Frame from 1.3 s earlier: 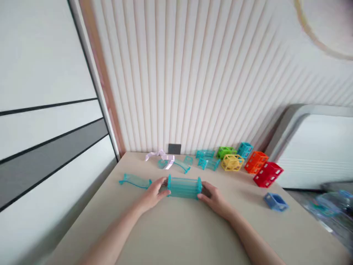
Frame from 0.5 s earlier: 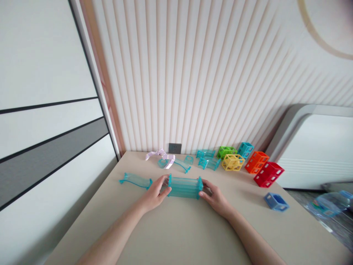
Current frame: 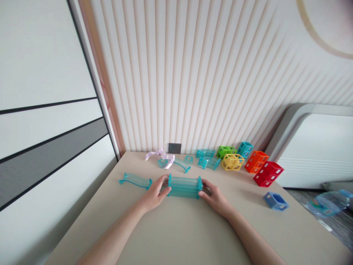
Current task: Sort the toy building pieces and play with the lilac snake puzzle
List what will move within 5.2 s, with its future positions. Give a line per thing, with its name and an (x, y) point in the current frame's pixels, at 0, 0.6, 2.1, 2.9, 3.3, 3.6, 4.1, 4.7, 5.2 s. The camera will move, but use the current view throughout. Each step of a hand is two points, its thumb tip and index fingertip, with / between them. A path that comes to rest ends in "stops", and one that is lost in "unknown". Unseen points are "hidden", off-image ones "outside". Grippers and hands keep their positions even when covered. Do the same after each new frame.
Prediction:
stack of straight teal track pieces: (184, 187) (185, 187) (189, 186) (216, 175) stops
left hand: (170, 187)/(171, 178) (170, 194)/(171, 184) (173, 193)/(175, 184) (201, 181)/(200, 175) (201, 183)/(200, 174) (188, 198)/(193, 189) (153, 173)/(152, 172) (159, 184)/(160, 181) (157, 180)/(156, 172)
right hand: (199, 192)/(196, 181) (196, 198)/(194, 187) (203, 197)/(198, 191) (227, 186)/(223, 185) (228, 185)/(224, 184) (230, 193)/(227, 194) (181, 181)/(177, 177) (184, 177)/(181, 169) (188, 174)/(186, 175)

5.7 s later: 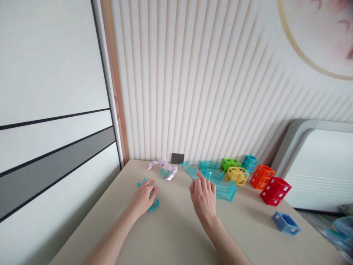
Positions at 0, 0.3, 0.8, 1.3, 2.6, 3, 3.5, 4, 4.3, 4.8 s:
wavy teal track piece: (149, 195) (151, 194) (149, 191) (157, 190) (169, 197) (169, 202) (167, 186) (174, 187) (174, 186) (176, 189)
wavy teal track piece: (190, 171) (175, 182) (175, 185) (176, 182) (173, 197) (171, 202) (168, 184) (174, 184) stops
left hand: (157, 187)/(155, 194) (154, 186)/(150, 179) (150, 191)/(151, 184) (160, 182)/(156, 175) (170, 192)/(170, 183) (163, 184)/(163, 177) (153, 178)/(153, 175) (161, 183)/(163, 179) (159, 184)/(162, 178) (160, 185)/(164, 180)
right hand: (195, 182)/(193, 184) (186, 191)/(184, 193) (186, 188)/(185, 189) (187, 186)/(189, 190) (175, 195)/(173, 197) (173, 197)/(172, 198) (181, 188)/(179, 181) (191, 183)/(186, 176) (191, 183)/(185, 177) (193, 183)/(188, 176)

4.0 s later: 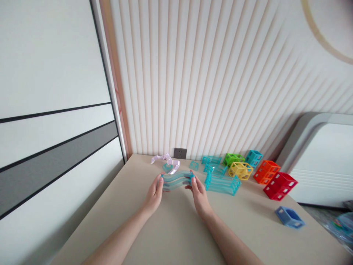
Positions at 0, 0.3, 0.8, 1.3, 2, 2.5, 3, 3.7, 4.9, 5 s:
wavy teal track piece: (177, 181) (177, 181) (179, 183) (179, 182) (195, 196) (224, 204) (229, 205) stops
wavy teal track piece: (177, 178) (177, 178) (179, 179) (179, 179) (195, 194) (224, 202) (229, 204) stops
small teal square ring piece: (194, 166) (194, 166) (194, 166) (194, 166) (194, 166) (194, 166) (194, 166) (194, 166) (189, 184) (184, 189)
left hand: (164, 178)/(165, 173) (161, 178)/(164, 172) (163, 179)/(167, 174) (162, 178)/(166, 173) (184, 206)/(184, 189) (212, 215)/(218, 196) (218, 218)/(222, 198) (189, 178)/(195, 168) (189, 189)/(190, 186) (184, 192)/(185, 188)
right hand: (193, 177)/(188, 171) (194, 177)/(188, 172) (196, 177)/(191, 170) (196, 178)/(191, 171) (211, 199)/(208, 192) (241, 208)/(238, 203) (248, 212)/(245, 204) (288, 219)/(280, 205) (244, 233)/(233, 227) (215, 232)/(203, 228)

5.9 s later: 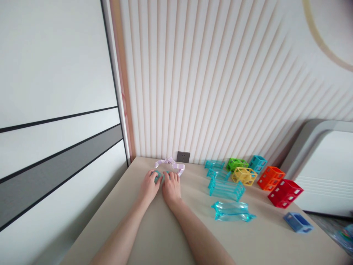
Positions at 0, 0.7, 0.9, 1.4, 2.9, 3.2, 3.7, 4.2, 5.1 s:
small teal square ring piece: (165, 187) (172, 199) (180, 207) (177, 207) (182, 196) (182, 197) (187, 194) (192, 190) (187, 194)
small teal square ring piece: (158, 177) (167, 180) (178, 192) (175, 194) (181, 192) (181, 192) (186, 192) (192, 187) (187, 191)
left hand: (160, 176)/(159, 177) (170, 184)/(170, 181) (181, 197)/(182, 194) (178, 197)/(179, 194) (182, 201)/(179, 204) (182, 201)/(181, 203) (185, 198)/(184, 200) (183, 198)/(190, 194) (184, 197)/(184, 186)
right hand: (166, 180)/(163, 173) (176, 209)/(166, 204) (186, 208)/(179, 203) (180, 213)/(178, 194) (189, 203)/(187, 186) (188, 204)/(188, 186) (188, 199)/(191, 186) (193, 194)/(195, 183) (190, 198)/(191, 186)

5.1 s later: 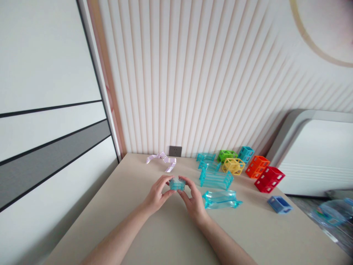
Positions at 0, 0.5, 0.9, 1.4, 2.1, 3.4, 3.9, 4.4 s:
small teal square ring piece: (177, 186) (176, 187) (174, 182) (178, 186) (178, 188) (184, 186) (248, 173) (242, 183)
small teal square ring piece: (177, 183) (176, 185) (174, 179) (177, 183) (177, 185) (183, 184) (248, 171) (242, 181)
left hand: (173, 189)/(174, 178) (177, 193)/(173, 187) (175, 187)/(170, 182) (177, 191)/(174, 185) (178, 192)/(177, 191) (171, 187)/(177, 185) (173, 187)/(178, 192) (174, 189)/(177, 193)
right hand: (180, 189)/(181, 178) (181, 188)/(182, 178) (176, 193)/(181, 175) (177, 195)/(183, 173) (178, 195)/(181, 176) (181, 192)/(188, 171) (240, 172)/(260, 165) (240, 186)/(246, 179)

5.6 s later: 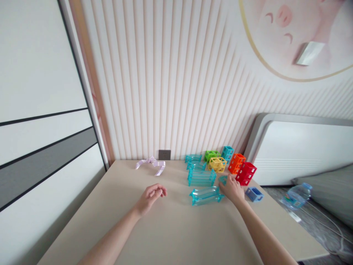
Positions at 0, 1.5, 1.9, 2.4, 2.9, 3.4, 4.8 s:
lilac snake puzzle: (152, 161) (145, 169) (148, 180) stops
left hand: (163, 190)/(166, 194) (146, 174)/(153, 174) (156, 182)/(160, 181) (157, 183)/(160, 181) (160, 185)/(157, 177) (159, 183)/(159, 181) (163, 188)/(161, 183)
right hand: (222, 182)/(228, 175) (163, 179)/(157, 172) (168, 192)/(163, 185) (166, 194)/(164, 190) (165, 191)/(160, 190) (170, 188)/(161, 193) (166, 192)/(160, 197)

